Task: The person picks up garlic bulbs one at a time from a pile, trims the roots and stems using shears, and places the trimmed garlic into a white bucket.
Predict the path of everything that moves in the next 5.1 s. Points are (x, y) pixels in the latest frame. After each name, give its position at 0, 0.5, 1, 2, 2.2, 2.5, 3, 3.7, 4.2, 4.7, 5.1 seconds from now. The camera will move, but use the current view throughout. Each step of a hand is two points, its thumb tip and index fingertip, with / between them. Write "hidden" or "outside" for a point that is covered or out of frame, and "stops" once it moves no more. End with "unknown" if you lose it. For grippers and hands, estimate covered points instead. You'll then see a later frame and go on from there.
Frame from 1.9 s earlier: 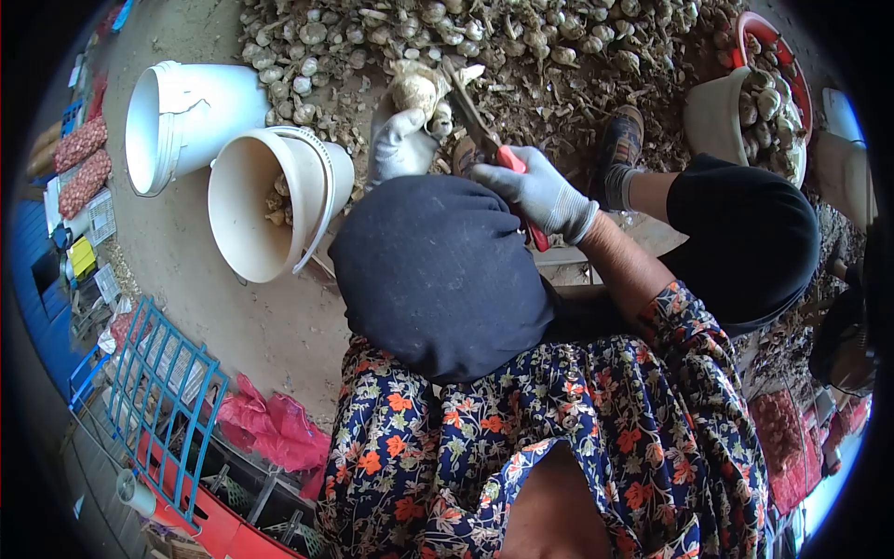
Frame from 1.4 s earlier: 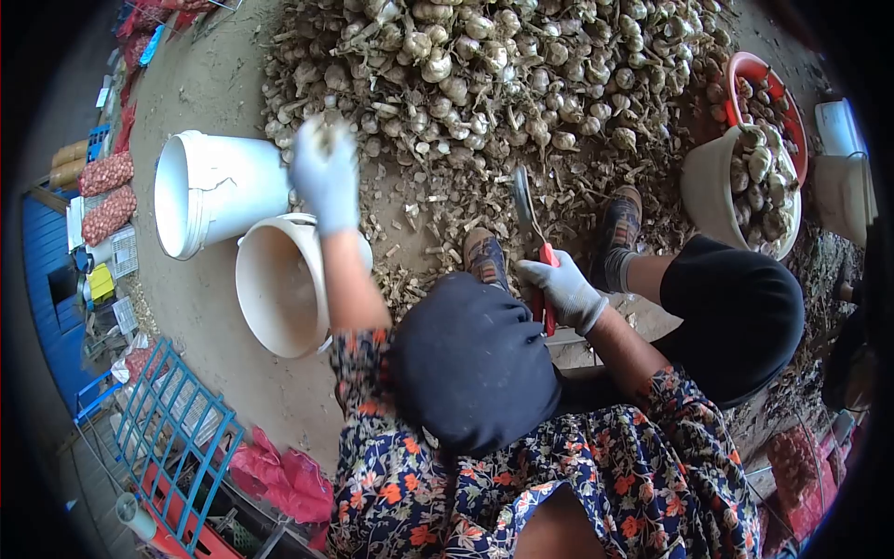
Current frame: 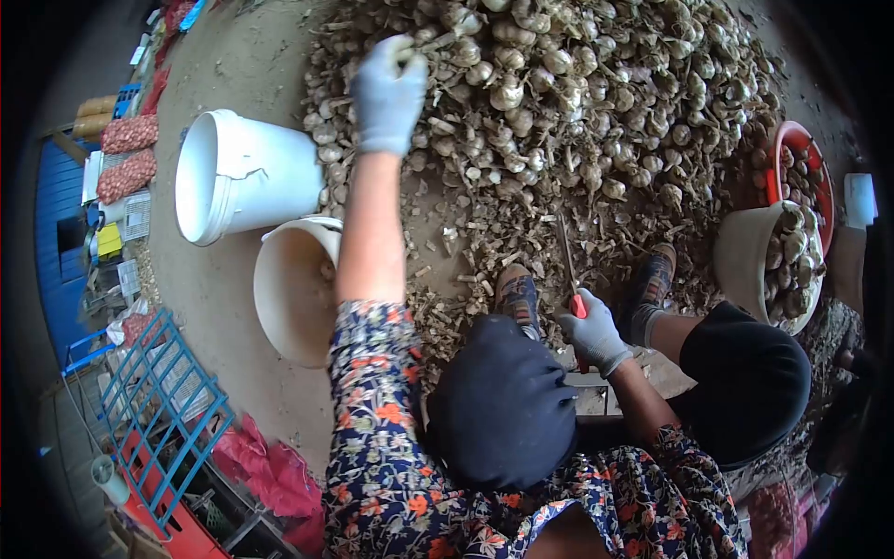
red-handled shears: (573, 286) (583, 270) (574, 259) (584, 276) (575, 287) (562, 286) (576, 293) (562, 315) (586, 310) (576, 303) (561, 305)
garlic bulb: hidden (458, 71) (487, 195) (503, 218) (497, 225) (501, 233) (502, 234) (477, 256) (281, 295) hidden hidden
garlic bulb: hidden hidden hidden (502, 265) (502, 265) (502, 265) (502, 265) (502, 265) (502, 265) (488, 242) (500, 276)
left hand: (414, 52)/(401, 39) (457, 87)/(438, 53) (505, 228)/(474, 161) (529, 245)/(491, 192) (522, 254)/(488, 198) (521, 258)/(486, 207) (513, 258)/(494, 205) (466, 258)/(482, 229) (304, 271)/(294, 272) (487, 257)/(477, 225) (500, 284)/(496, 241)
right hand: (558, 313)/(572, 311) (569, 298)/(583, 293) (576, 296)/(594, 264) (576, 301)/(592, 293) (569, 314)/(592, 296) (557, 317)/(581, 294) (567, 319)/(589, 305) (545, 354)/(554, 322) (567, 334)/(575, 340) (566, 330)/(575, 327) (563, 330)/(581, 311)

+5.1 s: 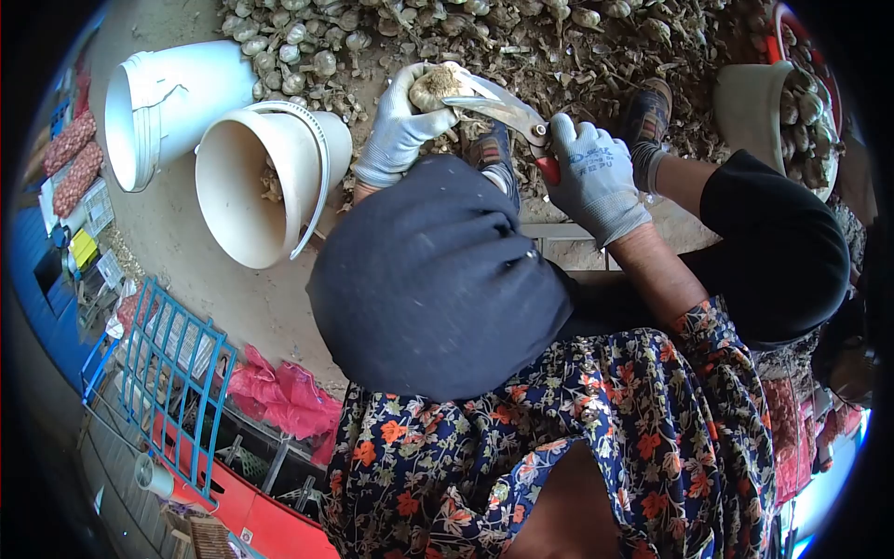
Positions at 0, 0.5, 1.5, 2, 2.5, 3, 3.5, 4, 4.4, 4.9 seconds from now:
red-handled shears: (535, 130) (526, 143) (511, 129) (510, 122) (529, 155) (492, 138) (515, 118) (507, 108) (465, 100) (484, 132)
garlic bulb: (439, 88) (436, 89) (444, 85) (450, 88) (382, 109) (396, 116) (174, 180) hidden hidden hidden
garlic bulb: (324, 63) (324, 63) (324, 63) (324, 63) (324, 63) (324, 63) (324, 63) (342, 70) (366, 80) (401, 89)
left hand: (448, 109)/(438, 66) (463, 110)/(430, 62) (473, 97)/(416, 52) (476, 109)/(425, 56) (402, 88)/(413, 61) (383, 102)/(416, 80) (232, 147)/(205, 148) (350, 72)/(335, 67) (386, 102)/(356, 55) (442, 107)/(385, 62)
right hand: (541, 160)/(563, 137) (522, 178)/(547, 156) (509, 159)/(533, 147) (504, 158)/(531, 134) (521, 197)/(524, 184) (478, 173)/(480, 158) (503, 149)/(513, 156) (505, 136)/(520, 130) (481, 132)/(488, 89) (484, 166)/(503, 135)

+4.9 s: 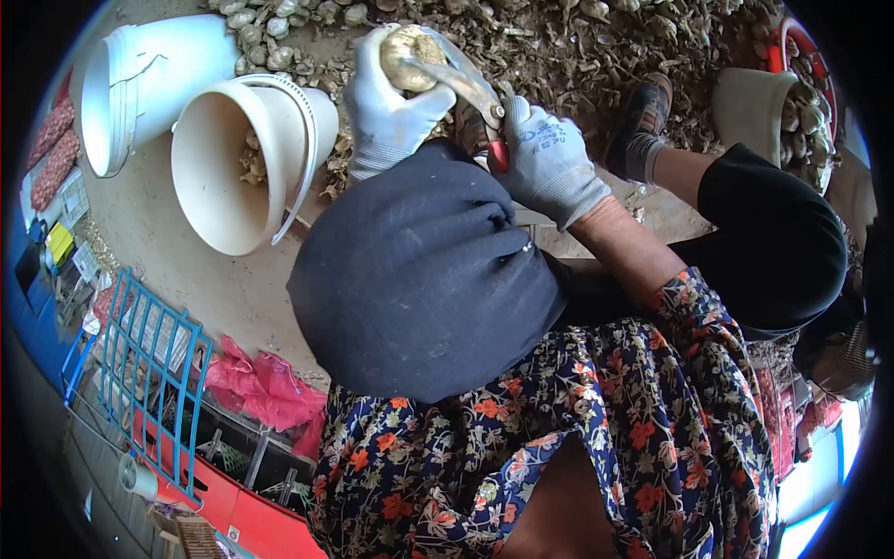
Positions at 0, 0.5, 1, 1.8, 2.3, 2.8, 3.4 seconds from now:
red-handled shears: (493, 112) (539, 129) (542, 126) (469, 118) (494, 123) (522, 105) (507, 93)
garlic bulb: (412, 59) (425, 78) (399, 65) (361, 91) (382, 69) (186, 158) hidden
left hand: (455, 81)/(398, 29) (451, 104)/(428, 59) (394, 87)/(406, 44) (358, 106)/(346, 66) (370, 83)/(371, 47) (210, 135)/(191, 134) (380, 8)/(364, 7)
right hand: (492, 147)/(513, 116) (535, 155)/(554, 131) (517, 154)/(523, 156) (473, 161)/(471, 140) (487, 164)/(498, 157) (505, 142)/(512, 149) (503, 120)/(524, 111)

